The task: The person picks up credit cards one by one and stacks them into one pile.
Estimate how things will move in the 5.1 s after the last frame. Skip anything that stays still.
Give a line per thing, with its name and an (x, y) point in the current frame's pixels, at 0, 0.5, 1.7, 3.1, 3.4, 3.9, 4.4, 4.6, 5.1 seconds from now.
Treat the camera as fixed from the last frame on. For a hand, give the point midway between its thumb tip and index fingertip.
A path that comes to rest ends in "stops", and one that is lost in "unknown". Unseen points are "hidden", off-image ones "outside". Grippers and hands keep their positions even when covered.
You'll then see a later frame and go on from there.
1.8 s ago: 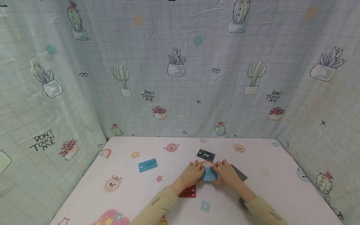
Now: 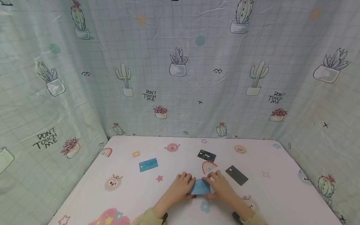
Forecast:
blue VIP card: (200, 187) (196, 189) (188, 192) stops
left hand: (194, 189) (190, 191) (181, 193) (177, 193) stops
right hand: (202, 187) (200, 189) (194, 193) stops

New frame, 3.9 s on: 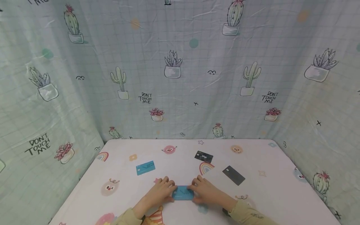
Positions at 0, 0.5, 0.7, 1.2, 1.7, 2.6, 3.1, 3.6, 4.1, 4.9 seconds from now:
left hand: (175, 195) (175, 195) (175, 195) (175, 194) (175, 193) (167, 187) (156, 185) (147, 179) (141, 173) (139, 171)
right hand: (188, 195) (188, 195) (188, 195) (188, 195) (189, 194) (184, 186) (179, 179) (172, 175) (164, 171) (153, 167)

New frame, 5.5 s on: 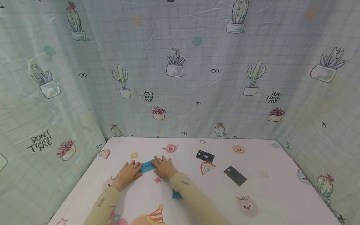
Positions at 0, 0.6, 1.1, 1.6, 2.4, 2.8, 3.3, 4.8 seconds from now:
blue VIP card: (147, 166) (148, 167) (147, 167) (147, 168) (148, 168) (148, 167) (153, 167) (163, 174)
left hand: (140, 170) (141, 171) (142, 169) (141, 170) (141, 170) (142, 169) (147, 169) (157, 175)
right hand: (151, 166) (150, 167) (150, 166) (150, 166) (150, 167) (151, 167) (156, 167) (167, 174)

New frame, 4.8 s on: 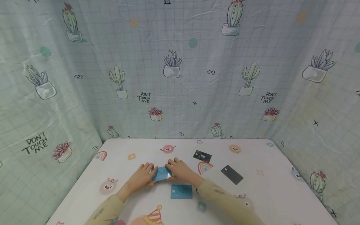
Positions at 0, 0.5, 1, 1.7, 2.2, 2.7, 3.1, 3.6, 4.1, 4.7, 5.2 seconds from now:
blue VIP card: (161, 174) (165, 176) (169, 180) (177, 183) (181, 186) (183, 189) stops
left hand: (155, 176) (159, 178) (163, 183) (170, 185) (171, 189) (174, 193) stops
right hand: (165, 174) (168, 176) (172, 181) (180, 184) (184, 186) (188, 190) (189, 193) stops

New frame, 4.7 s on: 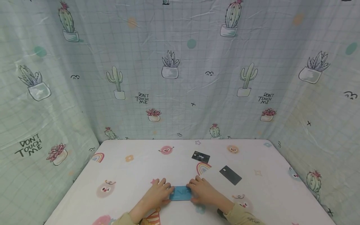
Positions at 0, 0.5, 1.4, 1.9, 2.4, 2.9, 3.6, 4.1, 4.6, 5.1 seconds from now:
left hand: (171, 196) (171, 195) (172, 196) (170, 196) (170, 196) (170, 194) (177, 182) (184, 173) (190, 164) (194, 160)
right hand: (187, 194) (187, 195) (186, 194) (187, 194) (189, 196) (195, 193) (207, 180) (213, 171) (209, 164) (206, 161)

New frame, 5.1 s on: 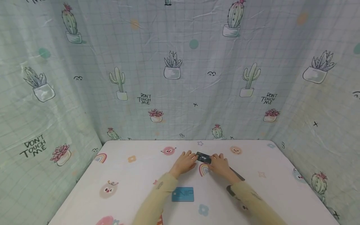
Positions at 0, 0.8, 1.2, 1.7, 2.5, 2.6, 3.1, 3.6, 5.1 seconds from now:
black card with white VIP lettering: (204, 158) (203, 158) (203, 159) (203, 163) (203, 163) (203, 163) (202, 164) (202, 164) (201, 168)
left hand: (196, 160) (197, 163) (197, 163) (197, 163) (198, 164) (198, 164) (198, 165) (197, 165) (197, 169)
right hand: (208, 162) (207, 161) (206, 161) (205, 163) (206, 164) (206, 164) (204, 165) (203, 166) (203, 169)

